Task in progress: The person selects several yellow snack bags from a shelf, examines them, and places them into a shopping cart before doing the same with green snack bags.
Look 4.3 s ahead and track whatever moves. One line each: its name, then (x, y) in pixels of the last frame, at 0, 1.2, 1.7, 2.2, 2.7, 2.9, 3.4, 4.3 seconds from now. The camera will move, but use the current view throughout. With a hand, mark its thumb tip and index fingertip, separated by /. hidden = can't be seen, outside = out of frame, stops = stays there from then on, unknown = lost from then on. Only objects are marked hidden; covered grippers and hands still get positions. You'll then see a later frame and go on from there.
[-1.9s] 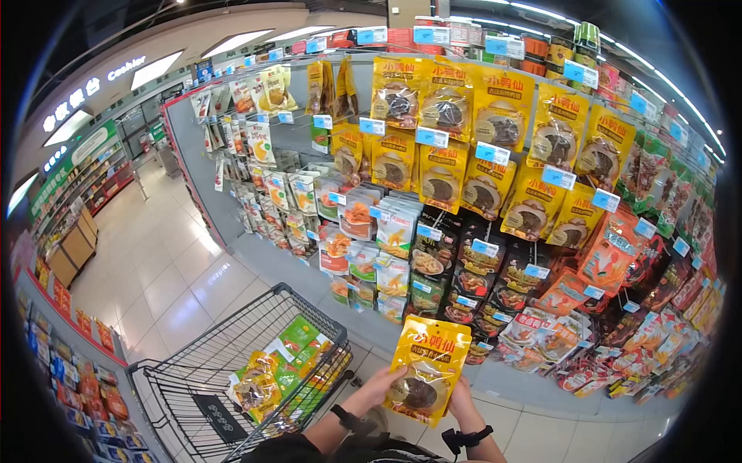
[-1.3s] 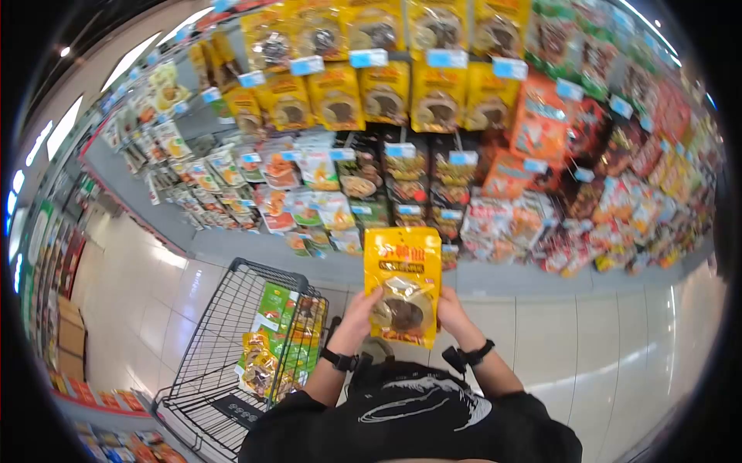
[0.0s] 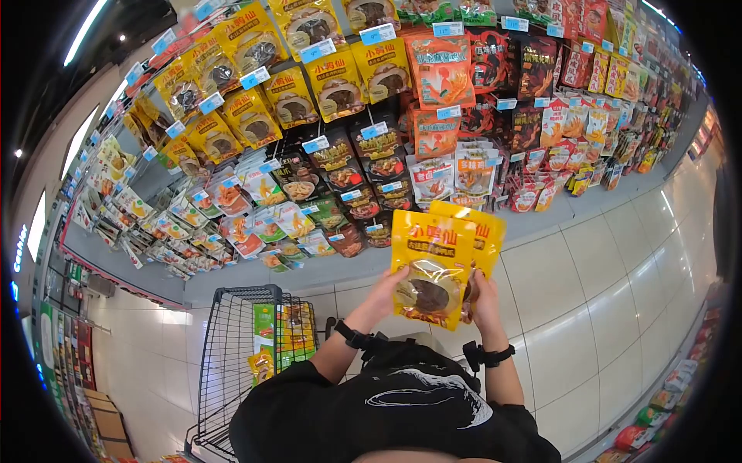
yellow duck-feet snack bag: (429, 269) (370, 224) (347, 178) hidden hidden hidden hidden hidden
yellow shredded-duck snack bag: (482, 249) (413, 231) (382, 186) (325, 204) (329, 189) (332, 184) (314, 177) (264, 198)
left hand: (407, 269)/(416, 264) (378, 242)/(384, 235) (373, 192)/(371, 189) (320, 213)/(320, 214) (320, 196)/(319, 196) (324, 194)/(323, 193) (309, 187)/(308, 188) (248, 209)/(258, 207)
right hand: (478, 272)/(468, 266) (437, 229)/(430, 230) (402, 186)/(397, 194) (355, 189)/(351, 190) (395, 112)/(390, 113) (398, 98)/(397, 96) (358, 111)/(351, 104) (273, 178)/(274, 188)

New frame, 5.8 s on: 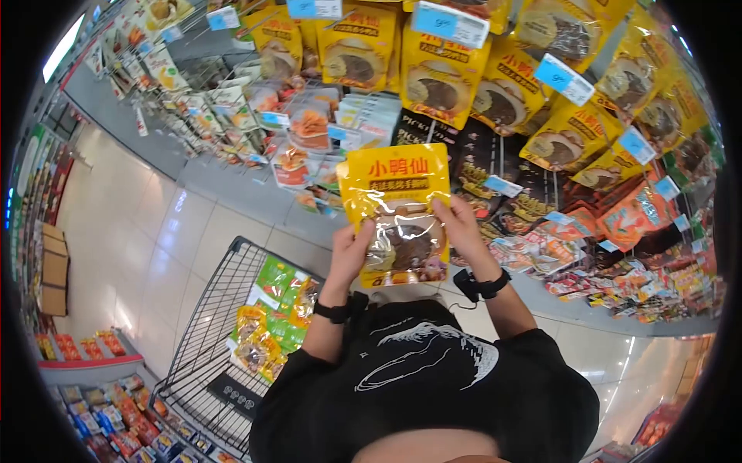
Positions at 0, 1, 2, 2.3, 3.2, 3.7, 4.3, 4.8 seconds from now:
yellow duck-feet snack bag: (344, 185) (334, 192) (335, 197) (332, 195) (329, 204) (323, 201) (308, 209) (301, 198)
yellow shredded-duck snack bag: (400, 215) (389, 214) (388, 215) (387, 214) (380, 217) (372, 218) (355, 215) (355, 211)
left hand: (368, 223)/(376, 235) (362, 224)/(364, 243) (362, 227)/(365, 243) (358, 228)/(365, 241) (354, 231)/(363, 241) (347, 231)/(357, 243) (331, 232)/(342, 244) (329, 225)/(339, 239)
right hand: (434, 202)/(424, 197) (423, 200)/(416, 195) (420, 204)/(413, 199) (417, 202)/(410, 199) (411, 206)/(403, 202) (404, 206)/(397, 199) (382, 200)/(376, 194) (381, 200)/(375, 190)

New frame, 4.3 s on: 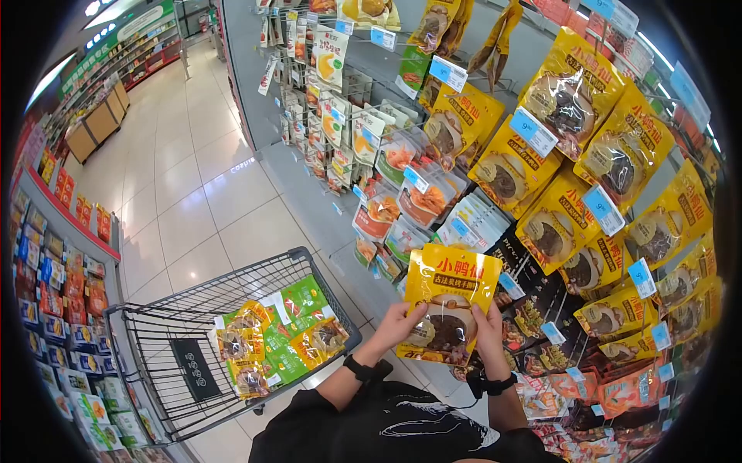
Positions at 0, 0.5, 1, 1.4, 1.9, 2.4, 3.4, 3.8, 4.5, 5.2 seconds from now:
yellow duck-feet snack bag: (414, 278) (415, 266) (427, 267) (422, 265) (431, 266) (470, 272) (535, 300) (560, 337) (555, 400) (555, 434)
yellow shredded-duck snack bag: (450, 304) (451, 302) (460, 302) (457, 301) (465, 304) (495, 312) (542, 345) (560, 380) (553, 430) (546, 461)
left hand: (424, 307)/(424, 321) (426, 301)/(424, 316) (435, 302)/(433, 312) (430, 301)/(429, 312) (439, 303)/(438, 314) (472, 310)/(465, 321) (527, 338)/(512, 347) (548, 373)/(534, 380) (542, 428)/(529, 434) (538, 457)/(529, 460)
right hand: (477, 304)/(473, 297) (477, 304)/(474, 293) (485, 305)/(484, 293) (481, 305)/(481, 292) (490, 308)/(488, 297) (521, 319)/(521, 305) (557, 358)/(562, 346) (572, 390)/(578, 379) (564, 436)/(572, 424) unknown

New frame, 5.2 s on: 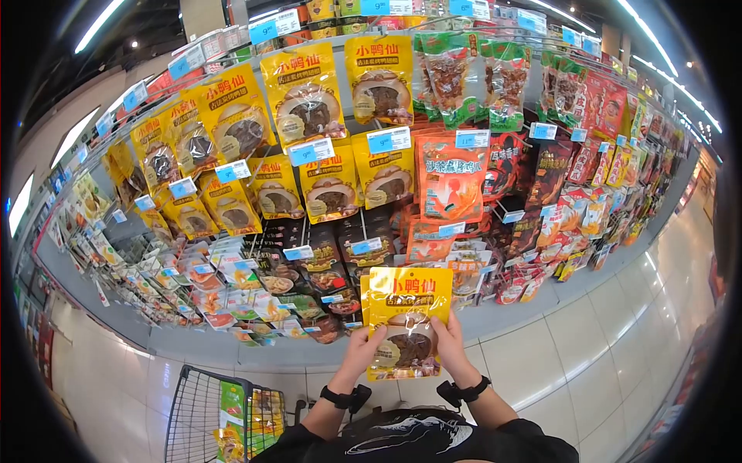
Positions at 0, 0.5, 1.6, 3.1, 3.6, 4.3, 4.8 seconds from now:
yellow duck-feet snack bag: (365, 301) hidden (359, 353) (350, 347) (280, 324) (182, 251) (176, 243)
yellow shredded-duck snack bag: (408, 322) (400, 339) (415, 341) hidden (235, 329) (180, 321) (171, 323)
left hand: (383, 330)/(386, 338) (390, 357)/(393, 348) (369, 375)/(368, 370) (332, 359)/(339, 357) (259, 347)/(257, 341) (180, 337)/(179, 331) (171, 338)/(171, 332)

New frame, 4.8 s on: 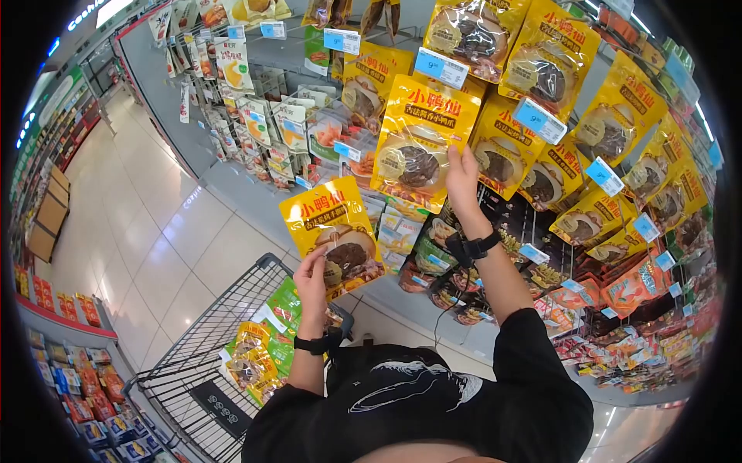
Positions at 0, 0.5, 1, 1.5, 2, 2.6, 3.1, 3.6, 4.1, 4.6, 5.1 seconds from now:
yellow duck-feet snack bag: (422, 144) (438, 121) (436, 115) stops
yellow shredded-duck snack bag: (334, 236) (332, 239) (343, 268) (265, 377) (190, 391) (197, 390) (211, 393) (198, 393) (188, 399) (202, 399) (217, 400)
yellow duck snack bag: (248, 362) (248, 362) (248, 362) (248, 362) (248, 362) (255, 367) (214, 358) (185, 363) (181, 379) (177, 395) (217, 386)
yellow duck snack bag: hidden hidden (274, 402) (274, 402) (274, 402) (274, 402) (274, 402) (269, 397) (263, 393) (196, 372) (192, 377)
left hand: (323, 258)/(326, 249) (318, 258)/(322, 249) (333, 289)/(336, 280) (272, 390)/(274, 383) (196, 400)/(198, 397) (201, 402)/(187, 399) (211, 401)/(208, 395) (199, 402)/(201, 402) (188, 411)/(189, 410) (199, 406)/(199, 401) (210, 408)/(208, 402)
right hand: (452, 146)/(445, 138) (461, 127)/(456, 130) (403, 233)/(399, 219) (295, 336)/(290, 333) (236, 333)/(239, 332) (269, 359)/(276, 355) (219, 357)/(219, 354) (217, 352)/(221, 357) (270, 381)/(275, 380) (211, 368)/(207, 370) (210, 365)/(205, 374)

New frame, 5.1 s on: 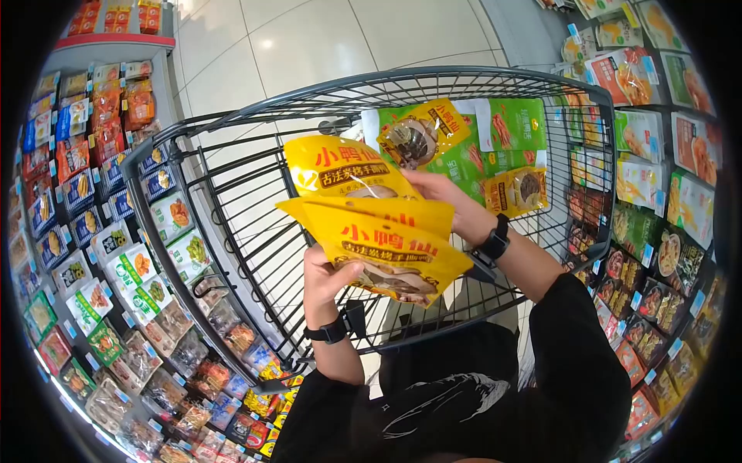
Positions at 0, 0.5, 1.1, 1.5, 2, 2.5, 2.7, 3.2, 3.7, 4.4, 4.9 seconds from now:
yellow shredded-duck snack bag: (388, 257) (323, 228) (328, 231) (358, 281) (375, 240) (484, 268) (536, 309) (620, 406) (654, 377) (691, 287) (695, 266)
yellow duck snack bag: (388, 213) (245, 178) (284, 168) (336, 238) (352, 170) (485, 164) (568, 192) (672, 335) (684, 374) hidden hidden
yellow duck snack bag: (345, 174) (333, 167) (343, 166) (375, 258) hidden hidden hidden hidden hidden hidden hidden
yellow duck snack bag: (422, 134) (419, 136) (409, 149) (415, 203) (416, 168) (556, 177) (627, 222) (669, 365) hidden hidden hidden
yellow duck-feet snack bag: (516, 191) (516, 191) (516, 191) (516, 191) (513, 196) (525, 194) (564, 223) (647, 379) (638, 409) (683, 323) hidden
left hand: (359, 267)/(358, 249) (312, 244)/(312, 230) (321, 251)/(318, 229) (345, 262)/(344, 229) (362, 249)/(364, 229) (468, 281)/(475, 256) (517, 334)/(526, 299) (615, 421)/(636, 387) (652, 385)/(653, 379) (676, 306)/(673, 306) (692, 270)/(689, 265)
right hand: (407, 164)/(377, 174) (434, 145)/(433, 150) (422, 171)/(417, 172) (448, 209)/(430, 203) (509, 171)/(508, 163) (539, 180)/(536, 174) (579, 205)/(576, 192) (663, 370)/(665, 359) (641, 419)/(646, 412) (680, 340)/(684, 331) unknown

